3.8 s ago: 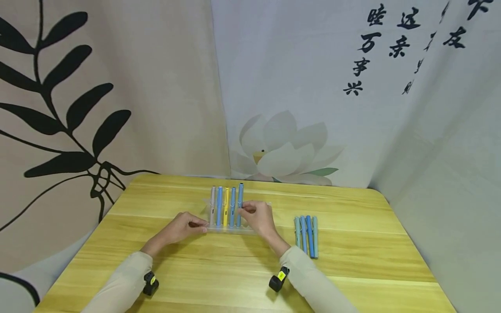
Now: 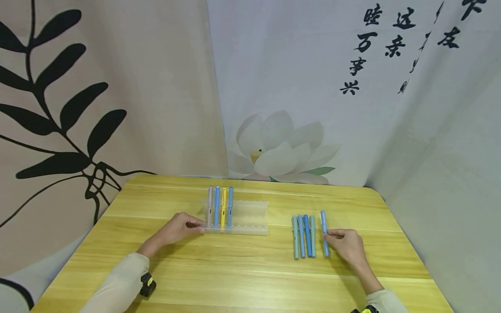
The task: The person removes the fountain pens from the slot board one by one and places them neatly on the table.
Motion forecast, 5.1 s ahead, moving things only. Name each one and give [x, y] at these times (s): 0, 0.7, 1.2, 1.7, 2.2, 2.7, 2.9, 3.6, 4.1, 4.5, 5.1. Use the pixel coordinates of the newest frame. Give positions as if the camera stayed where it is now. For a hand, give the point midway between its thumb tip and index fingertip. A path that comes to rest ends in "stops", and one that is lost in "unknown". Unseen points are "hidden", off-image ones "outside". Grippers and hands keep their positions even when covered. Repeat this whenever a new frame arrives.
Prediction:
right hand: [320, 234] [317, 236] [317, 229] [297, 217] [268, 211] [245, 212] [237, 213] [226, 211] [223, 213] [223, 213] [228, 205]

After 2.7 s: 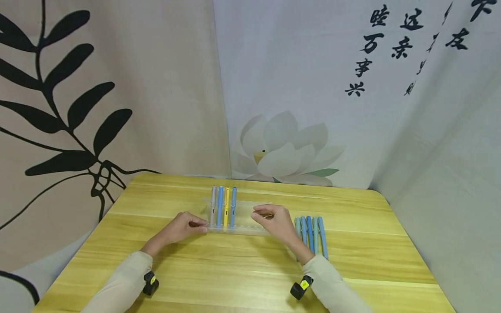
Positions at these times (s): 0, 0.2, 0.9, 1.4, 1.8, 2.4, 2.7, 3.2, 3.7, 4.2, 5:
blue fountain pen: [233, 207] [233, 207] [233, 207] [233, 207] [233, 208] [237, 202] [246, 201] [262, 204] [281, 205] [301, 212] [326, 223]
right hand: [248, 212] [240, 213] [229, 211] [226, 213] [226, 213] [231, 205] [239, 204] [256, 206] [275, 207] [294, 212] [319, 223]

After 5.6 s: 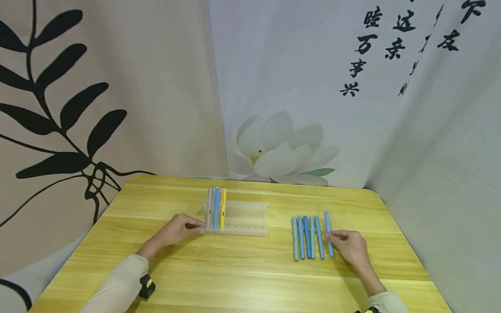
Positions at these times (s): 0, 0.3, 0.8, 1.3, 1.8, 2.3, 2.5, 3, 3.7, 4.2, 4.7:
right hand: [323, 235] [322, 236] [322, 239] [322, 235] [307, 218] [279, 211] [267, 210] [240, 211] [220, 212] stops

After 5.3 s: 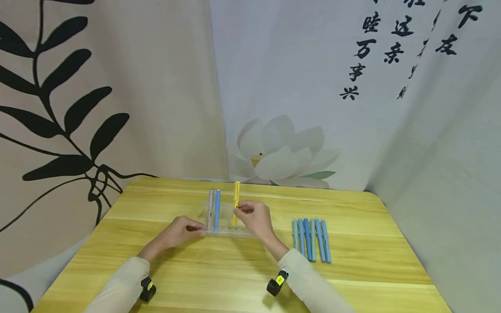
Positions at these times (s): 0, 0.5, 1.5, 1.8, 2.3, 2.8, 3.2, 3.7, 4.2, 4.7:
yellow fountain pen: [236, 204] [254, 206] [301, 210] [312, 215] [331, 222] [336, 232] [336, 236] [335, 237] stops
right hand: [230, 208] [248, 209] [295, 214] [307, 217] [324, 225] [331, 234] [332, 238] [330, 240] [330, 240] [324, 228]

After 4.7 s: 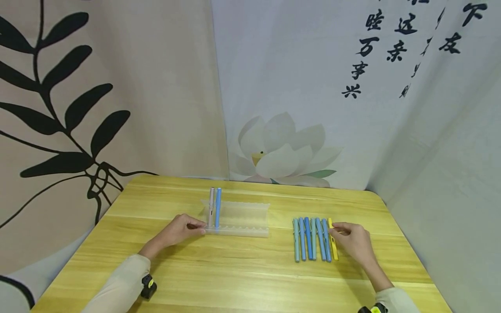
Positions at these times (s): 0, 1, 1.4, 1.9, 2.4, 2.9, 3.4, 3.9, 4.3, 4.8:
bright blue fountain pen: [218, 208] [218, 208] [218, 208] [218, 208] [218, 208] [218, 208] [219, 207] [220, 203] [230, 202] [245, 203]
right hand: [325, 227] [271, 211] [248, 210] [226, 210] [216, 212] [211, 213] [212, 212] [214, 206] [224, 206] [239, 206]

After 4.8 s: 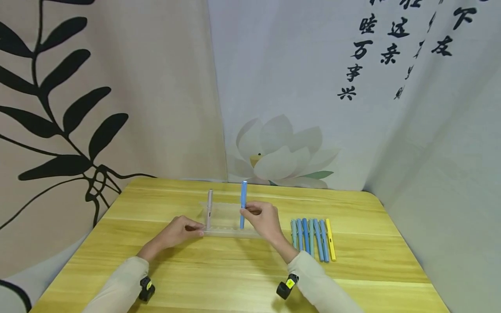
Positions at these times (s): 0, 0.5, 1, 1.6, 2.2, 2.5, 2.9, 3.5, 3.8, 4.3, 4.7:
bright blue fountain pen: [243, 204] [269, 207] [295, 208] [317, 215] [335, 224] [339, 231] [339, 235] [337, 238] stops
right hand: [237, 208] [263, 209] [289, 211] [312, 216] [331, 226] [334, 233] [334, 238] [333, 240] [333, 236] [311, 219] [288, 212]

